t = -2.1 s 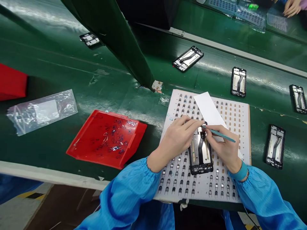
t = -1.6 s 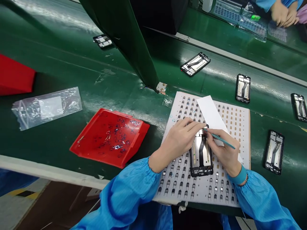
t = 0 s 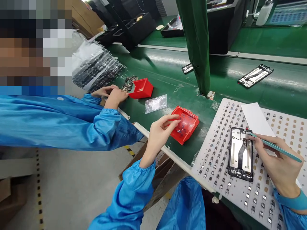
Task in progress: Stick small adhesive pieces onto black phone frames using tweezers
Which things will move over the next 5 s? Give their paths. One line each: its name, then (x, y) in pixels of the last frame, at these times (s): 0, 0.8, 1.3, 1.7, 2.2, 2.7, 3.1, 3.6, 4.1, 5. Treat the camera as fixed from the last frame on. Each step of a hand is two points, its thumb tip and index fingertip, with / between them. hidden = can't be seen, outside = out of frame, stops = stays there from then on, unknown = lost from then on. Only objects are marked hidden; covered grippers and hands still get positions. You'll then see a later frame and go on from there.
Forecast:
teal tweezers: hidden (272, 143) (266, 143) (276, 149) outside outside outside outside outside (304, 162)
black phone frame: (241, 153) (244, 153) (243, 151) (247, 151) (260, 68) (258, 79) stops
black phone frame: (256, 76) (256, 76) (256, 76) (256, 76) (256, 76) (268, 81) (276, 99) (241, 150) (244, 149) (244, 148)
left hand: (178, 121)/(178, 117) (239, 149)/(236, 129) (246, 152)/(235, 127) (243, 150)/(235, 127) (245, 81)/(237, 65) (274, 89)/(264, 76) (266, 106)/(277, 92) (239, 150)/(269, 169) (233, 146)/(263, 141) (251, 144)/(260, 149)

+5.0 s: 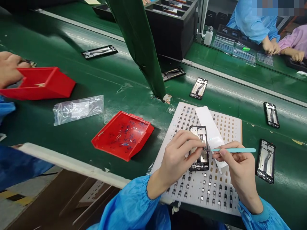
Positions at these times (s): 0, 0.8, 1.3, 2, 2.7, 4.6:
teal tweezers: (232, 150) (221, 126) (219, 125) (219, 127) (218, 128) (250, 162)
left hand: (200, 145)/(205, 147) (112, 133)/(117, 133) (188, 137)/(195, 132) (190, 137)/(200, 129) (191, 137)/(199, 128) unknown
right hand: (220, 150)/(220, 151) (209, 124)/(211, 127) (206, 124)/(209, 127) (207, 126)/(209, 128) (206, 127)/(208, 128) (239, 164)/(239, 163)

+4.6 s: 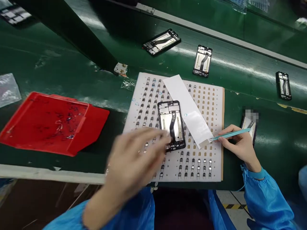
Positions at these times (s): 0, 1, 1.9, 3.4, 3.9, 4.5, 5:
teal tweezers: (230, 134) (232, 137) (196, 101) (191, 104) (189, 109) (188, 109) (224, 123)
right hand: (218, 138)/(219, 137) (218, 141)/(218, 139) (180, 100)/(186, 103) (176, 104)/(180, 105) (176, 107)/(175, 108) (177, 108)/(175, 110) (209, 121)/(209, 118)

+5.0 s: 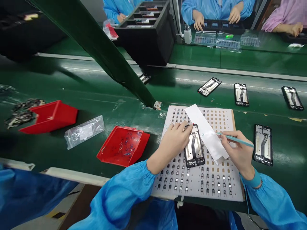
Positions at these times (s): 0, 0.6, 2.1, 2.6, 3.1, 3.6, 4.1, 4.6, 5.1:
teal tweezers: (235, 139) (255, 154) (229, 146) (223, 143) (222, 144) (222, 147) (208, 151) (198, 123) (197, 123)
black phone frame: (194, 146) (184, 121) (174, 92) stops
black phone frame: (210, 86) (210, 86) (182, 144) (185, 144) (186, 145) (183, 145) stops
left hand: (187, 134)/(191, 125) (187, 122)/(177, 104) (178, 150)/(200, 150) (187, 164)/(200, 153) (189, 163)/(199, 153) (192, 150)/(198, 147) (184, 152)/(184, 156) (111, 149)/(114, 153) (169, 140)/(177, 135)
right hand: (222, 138)/(222, 135) (237, 148)/(238, 145) (217, 147)/(218, 147) (210, 145)/(212, 145) (210, 145)/(212, 145) (210, 148)/(212, 149) (195, 153)/(197, 153) (187, 123)/(191, 124) (185, 123)/(191, 125)

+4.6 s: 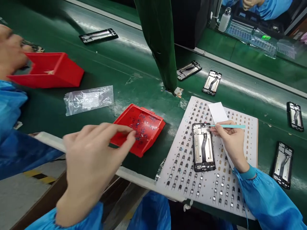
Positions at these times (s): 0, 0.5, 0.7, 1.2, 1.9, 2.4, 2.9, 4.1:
teal tweezers: (228, 126) (225, 125) (225, 125) (268, 147) (268, 167) (270, 166) (231, 127) (225, 124)
left hand: (130, 131)/(130, 136) (193, 136)/(201, 134) (195, 132)/(204, 126) (200, 133)/(206, 126) (236, 180)/(245, 171) (237, 182)/(245, 173) (197, 129)/(202, 126) (196, 129)/(204, 124)
right hand: (215, 123)/(217, 125) (213, 123)/(215, 125) (212, 122)/(214, 124) (251, 143)/(251, 142) (255, 168)/(254, 165) (258, 168)/(258, 167) (217, 127)/(219, 129) (212, 124)/(214, 124)

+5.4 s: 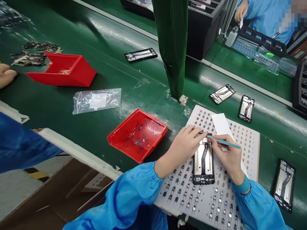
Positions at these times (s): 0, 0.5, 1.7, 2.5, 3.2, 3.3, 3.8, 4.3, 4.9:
teal tweezers: (224, 142) (226, 141) (284, 197) (283, 192) (258, 215) (254, 213) (258, 216) (261, 217) (263, 221)
black phone frame: (203, 159) (203, 159) hidden (213, 93) stops
black phone frame: (222, 94) (222, 94) (222, 94) (236, 127) (207, 153) stops
right hand: (212, 140)/(212, 140) (217, 140)/(216, 141) (268, 183)/(268, 181) (268, 181)/(267, 178) (244, 209)/(242, 208) (239, 207)/(238, 207) (239, 207)/(240, 209) (243, 209)/(243, 211) (233, 206)/(237, 206)

